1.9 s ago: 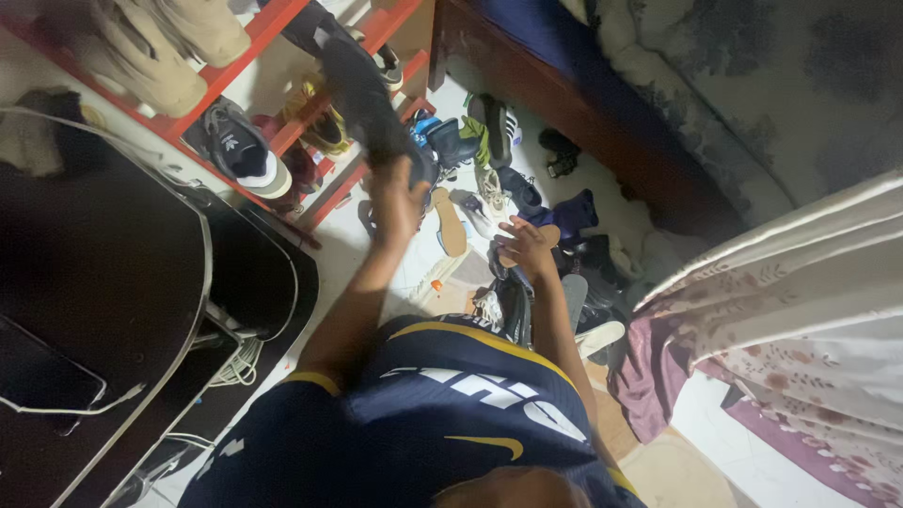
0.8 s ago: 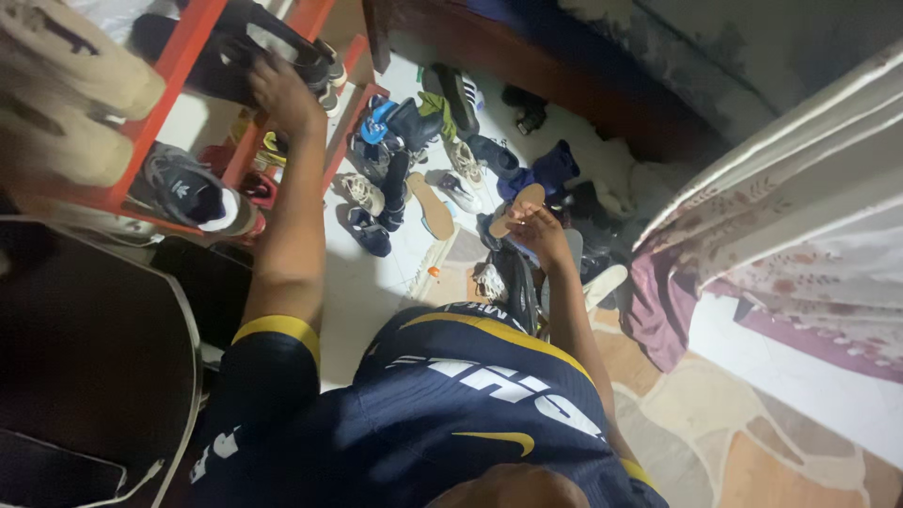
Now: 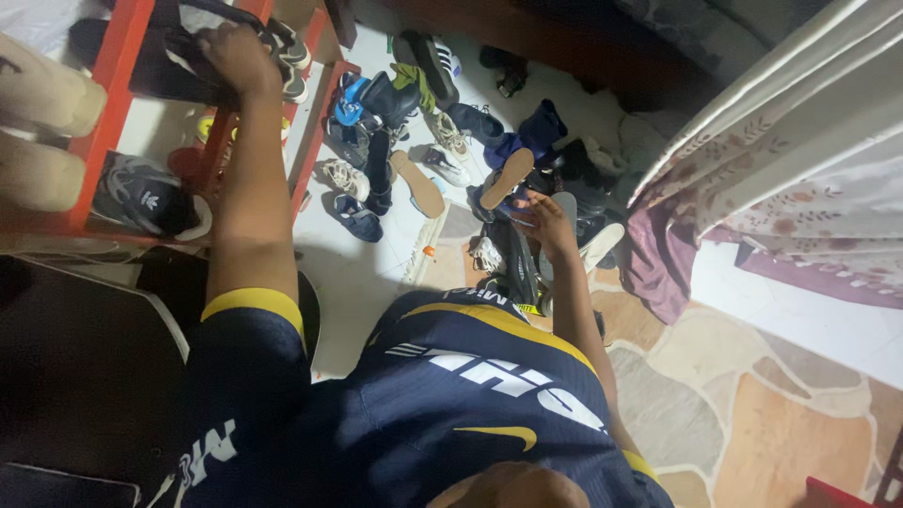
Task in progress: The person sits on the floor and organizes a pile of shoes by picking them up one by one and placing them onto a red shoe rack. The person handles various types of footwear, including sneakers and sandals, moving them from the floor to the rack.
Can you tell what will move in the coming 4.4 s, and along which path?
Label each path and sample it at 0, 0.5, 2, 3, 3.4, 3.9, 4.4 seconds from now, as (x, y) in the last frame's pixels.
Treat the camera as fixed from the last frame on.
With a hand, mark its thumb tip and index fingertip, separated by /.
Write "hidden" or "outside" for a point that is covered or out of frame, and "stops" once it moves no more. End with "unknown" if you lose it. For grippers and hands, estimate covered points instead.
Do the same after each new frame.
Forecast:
black slip-on shoe: (162, 63) (185, 67) stops
grey Adidas sneaker with cream sole: (346, 141) (346, 141) (346, 141) (340, 163) (429, 163) (530, 176) (536, 172)
off-white lace-up sneaker: (344, 178) (344, 178) (336, 187) (408, 207) stops
left hand: (251, 33)/(242, 30) (354, 96)/(336, 65) (355, 198)/(321, 183) (349, 175)/(346, 174) (403, 187)/(405, 188) (488, 215)/(495, 197) (501, 176)/(502, 165)
right hand: (535, 200)/(527, 195) (528, 194)/(519, 188) (460, 232)/(453, 228) (464, 223)/(456, 218) (462, 204)/(463, 191) (520, 194)/(509, 182) (533, 180)/(507, 172)

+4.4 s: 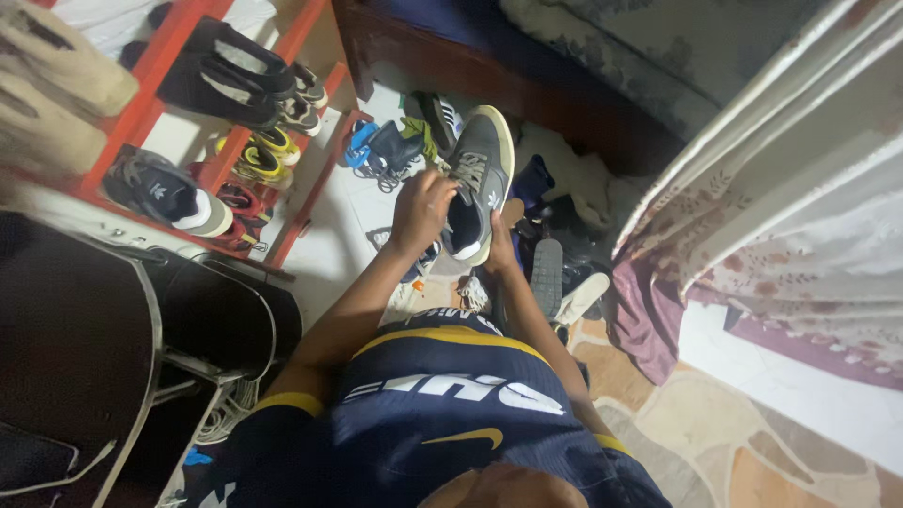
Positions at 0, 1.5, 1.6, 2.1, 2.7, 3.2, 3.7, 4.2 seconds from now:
black slip-on shoe: (200, 87) (200, 87) (200, 87) (200, 87) (200, 87) (210, 72) (203, 84) (261, 120)
grey Adidas sneaker with cream sole: (477, 183) (238, 137) (228, 136) (213, 143) (195, 152) stops
left hand: (454, 193)/(455, 183) (244, 143)/(205, 165) (227, 138)/(203, 159) (260, 149)/(228, 116) (239, 119)/(232, 104) (238, 44)/(251, 33) (261, 93)/(251, 80) (459, 217)/(463, 205)
right hand: (497, 210)/(475, 202) (439, 218)/(433, 212) (440, 218)/(434, 212) (446, 220)/(438, 212) (448, 233)/(441, 214) (471, 225)/(466, 217) (487, 236)/(482, 229) (534, 268)/(527, 263)

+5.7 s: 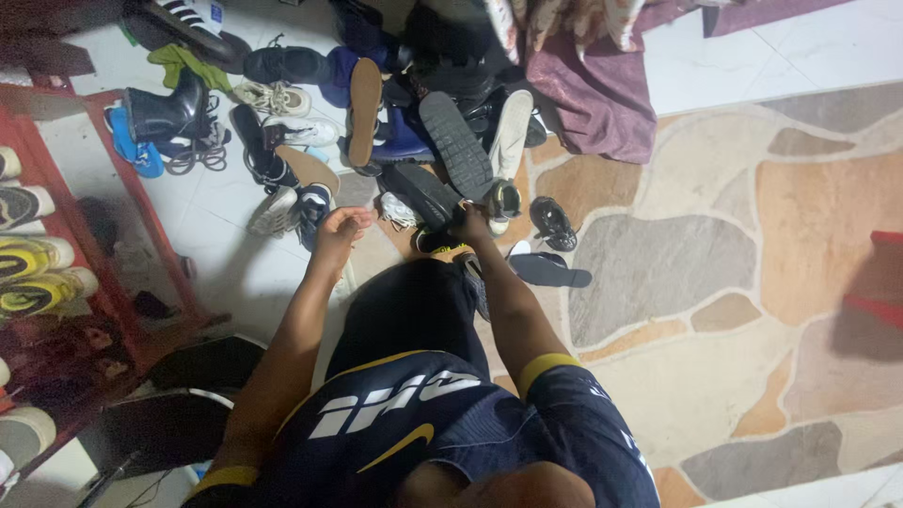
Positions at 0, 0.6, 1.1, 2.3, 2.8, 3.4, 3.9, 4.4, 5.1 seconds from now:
black knit sneaker with white stripe: (420, 195) (405, 207) (307, 196) (181, 186) (106, 141) (17, 184) (15, 193) (59, 183) outside
black knit sneaker with white stripe: hidden hidden hidden (343, 155) (273, 76) (253, 80) (255, 97) (211, 88) (198, 165)
left hand: (357, 215)/(364, 212) (361, 214)/(366, 207) (334, 224)/(338, 210) (251, 201)/(256, 186) (223, 160)/(153, 135) (148, 213)/(34, 212) (61, 215)/(26, 215) (165, 199)/(167, 177) outside
right hand: (441, 229)/(462, 191) (427, 227)/(418, 226) (385, 226)/(374, 209) (339, 148)/(332, 164) (256, 114)/(233, 117) (238, 135)/(236, 128) (232, 156)/(237, 142) (206, 154)/(217, 144) (209, 169)/(241, 181)

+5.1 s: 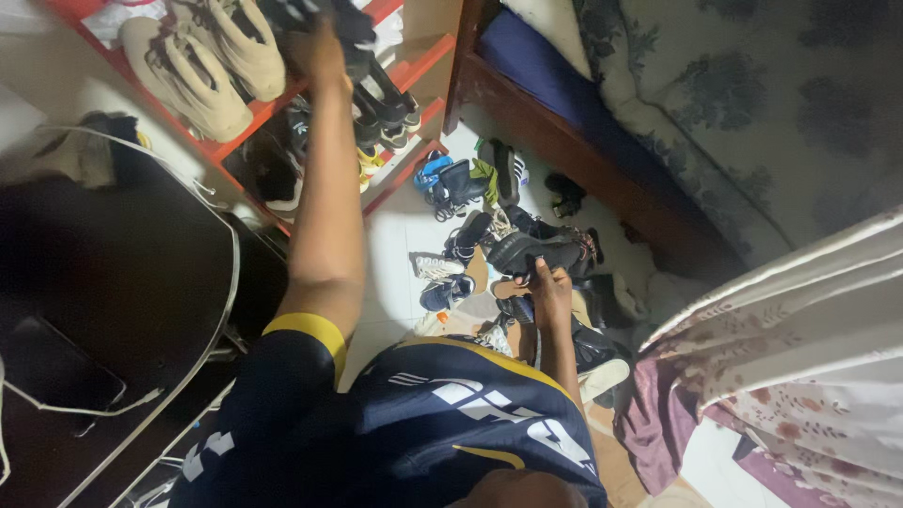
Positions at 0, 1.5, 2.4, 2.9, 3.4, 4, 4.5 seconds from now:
black knit sneaker with white stripe: (539, 254) (545, 219) (496, 198) (464, 187) (464, 160) (433, 1) outside
dark sock: hidden (497, 166) hidden hidden hidden (404, 228) (378, 223)
left hand: (321, 8)/(291, 17) (491, 179)/(484, 164) (465, 191)/(499, 204) (432, 185)/(469, 189) (446, 187)/(460, 181) (406, 196)/(416, 191) (372, 191)/(380, 187)
right hand: (541, 261)/(541, 280) (505, 280)/(530, 289) (497, 280)/(479, 260) (473, 281)/(492, 252) (475, 232)/(477, 222) (432, 37)/(443, 34) (405, 55)/(436, 30)

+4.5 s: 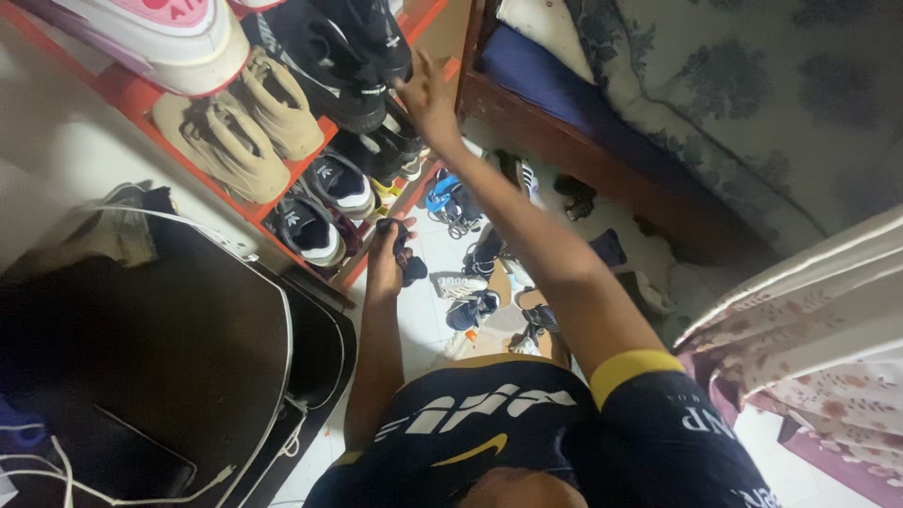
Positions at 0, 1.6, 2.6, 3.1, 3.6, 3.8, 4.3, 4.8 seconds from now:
dark grey chunky sneaker: hidden hidden (598, 485) (598, 485) (598, 485) (610, 501) (612, 443) (576, 370)
left hand: (392, 225)/(397, 218) (287, 33)/(287, 17) (451, 231)/(455, 229) (494, 281)/(496, 282) (525, 315)/(526, 317) (534, 321)/(534, 324) (565, 360)/(560, 360) (586, 376)/(581, 376)
right hand: (400, 89)/(424, 59) (683, 273)/(692, 254) (637, 346)/(644, 339) (618, 397)/(623, 394) (632, 447)/(628, 443) (621, 443)/(624, 444) (639, 452)/(641, 458) (604, 404)/(608, 400)

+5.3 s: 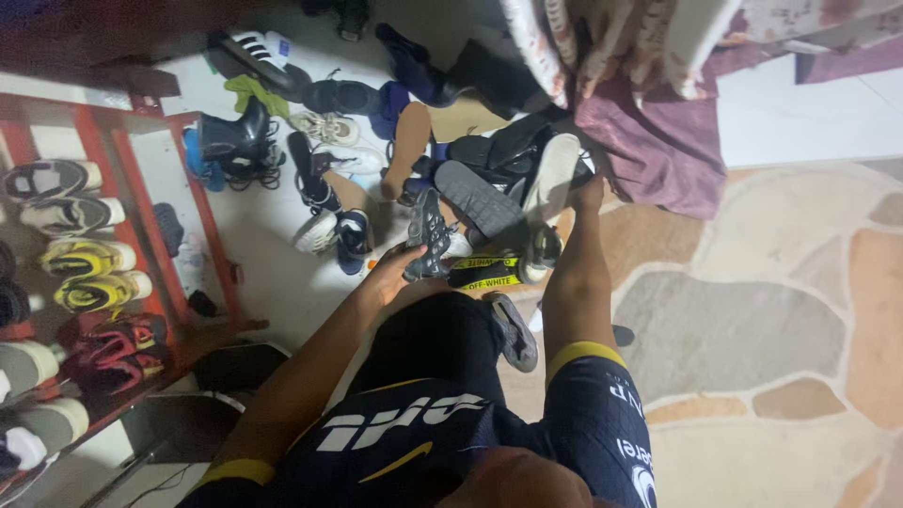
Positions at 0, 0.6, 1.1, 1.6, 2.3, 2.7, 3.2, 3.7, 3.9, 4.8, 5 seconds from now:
dark grey chunky sneaker: (427, 234) (431, 222) (328, 174) (266, 182) (124, 221) (96, 282) (139, 309) (159, 321) (130, 306) outside outside
dark grey chunky sneaker: (581, 172) (547, 181) (451, 204) (353, 208) (158, 211) (80, 213) outside outside outside outside outside
left hand: (423, 248)/(431, 244) (420, 243)/(427, 238) (308, 212)/(345, 191) (244, 223)/(274, 203) (125, 259)/(139, 225) (77, 307)/(67, 271) (117, 331)/(108, 306) (120, 351)/(121, 327) (91, 335)/(91, 312) outside outside
right hand: (577, 165)/(597, 154) (538, 197)/(553, 189) (497, 217)/(483, 181) (328, 163)/(337, 151) (203, 242)/(193, 199) (145, 237)/(132, 197) outside outside outside (264, 264)/(257, 266) (293, 269)/(282, 264)

